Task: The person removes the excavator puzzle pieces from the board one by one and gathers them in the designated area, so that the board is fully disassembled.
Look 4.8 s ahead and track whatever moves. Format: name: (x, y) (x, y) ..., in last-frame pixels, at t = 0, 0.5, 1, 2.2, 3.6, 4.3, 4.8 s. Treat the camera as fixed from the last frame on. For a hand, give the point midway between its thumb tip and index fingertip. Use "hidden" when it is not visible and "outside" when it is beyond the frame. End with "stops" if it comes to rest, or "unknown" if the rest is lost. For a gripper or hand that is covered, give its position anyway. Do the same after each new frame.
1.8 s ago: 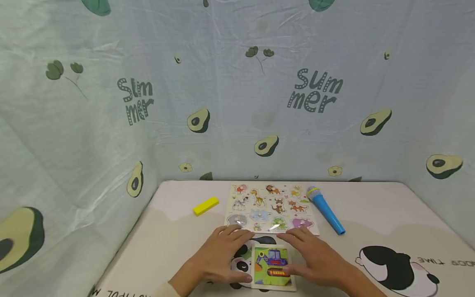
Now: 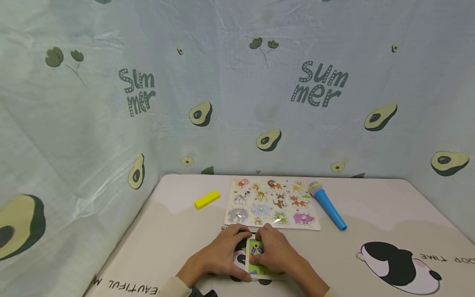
green excavator puzzle corner piece with arm: (255, 246) (257, 245) (272, 235) (292, 235) hidden (291, 235) (291, 235)
right hand: (249, 250) (252, 244) (269, 232) (289, 233) (264, 237) (253, 253) (253, 252)

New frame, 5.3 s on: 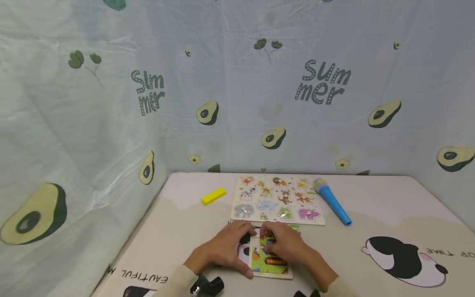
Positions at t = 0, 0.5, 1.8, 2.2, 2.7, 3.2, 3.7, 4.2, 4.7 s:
excavator puzzle edge piece with cab window: (268, 241) (268, 241) (307, 229) stops
right hand: (259, 243) (260, 238) (304, 225) (305, 227) (305, 229) (304, 228) (304, 225) (287, 226) (270, 249)

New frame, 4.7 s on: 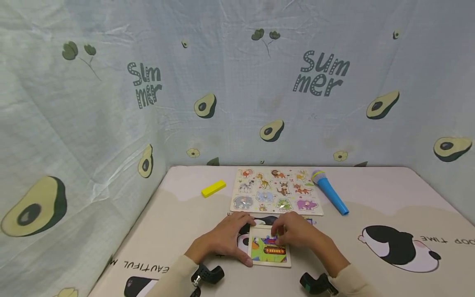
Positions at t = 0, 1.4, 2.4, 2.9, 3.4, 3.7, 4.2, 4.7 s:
green and purple excavator puzzle corner piece: (279, 234) (297, 224) (324, 224) stops
right hand: (269, 240) (291, 221) (317, 219) (319, 219) (319, 220) (312, 218) (282, 224) (256, 242)

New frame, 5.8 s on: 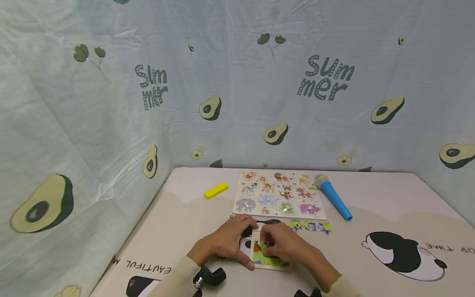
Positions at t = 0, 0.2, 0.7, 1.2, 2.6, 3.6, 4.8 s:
excavator puzzle edge piece with orange bucket: (260, 246) (260, 246) (262, 245) (287, 237) (297, 237) hidden hidden
purple and red excavator puzzle piece: (271, 248) (271, 248) (271, 248) (271, 248) (271, 248) (270, 246) (287, 234)
right hand: (259, 249) (259, 251) (260, 246) (285, 232) (299, 235) (266, 247) (279, 232)

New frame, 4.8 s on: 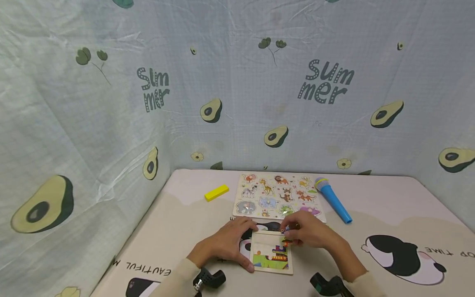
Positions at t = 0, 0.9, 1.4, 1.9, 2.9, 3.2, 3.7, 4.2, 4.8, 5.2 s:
purple and red excavator puzzle piece: (286, 236) (312, 240) stops
excavator puzzle edge piece with rear track: (281, 251) (281, 251) (281, 251) (281, 251) (281, 251) (281, 251) (281, 251) (279, 251) (281, 253) (292, 242)
right hand: (279, 234) (307, 233) (308, 235) (308, 236) (301, 231) (285, 237) (275, 253) (276, 253) (276, 255) (285, 246)

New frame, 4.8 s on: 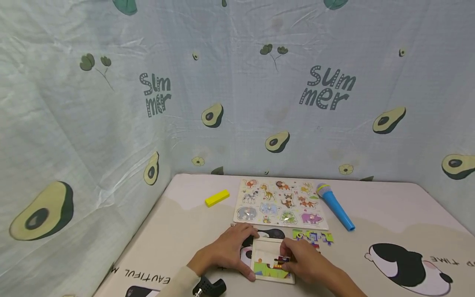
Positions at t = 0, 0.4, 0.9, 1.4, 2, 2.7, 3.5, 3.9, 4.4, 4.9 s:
excavator puzzle edge piece with rear track: (283, 260) (294, 249) (325, 243) (328, 248) stops
left hand: (256, 255) (256, 255) (256, 255) (256, 255) (256, 254) (256, 254) (256, 253) (254, 244) stops
right hand: (278, 262) (287, 254) (319, 241) (326, 245) (327, 247) (326, 243) (267, 259) (258, 267) stops

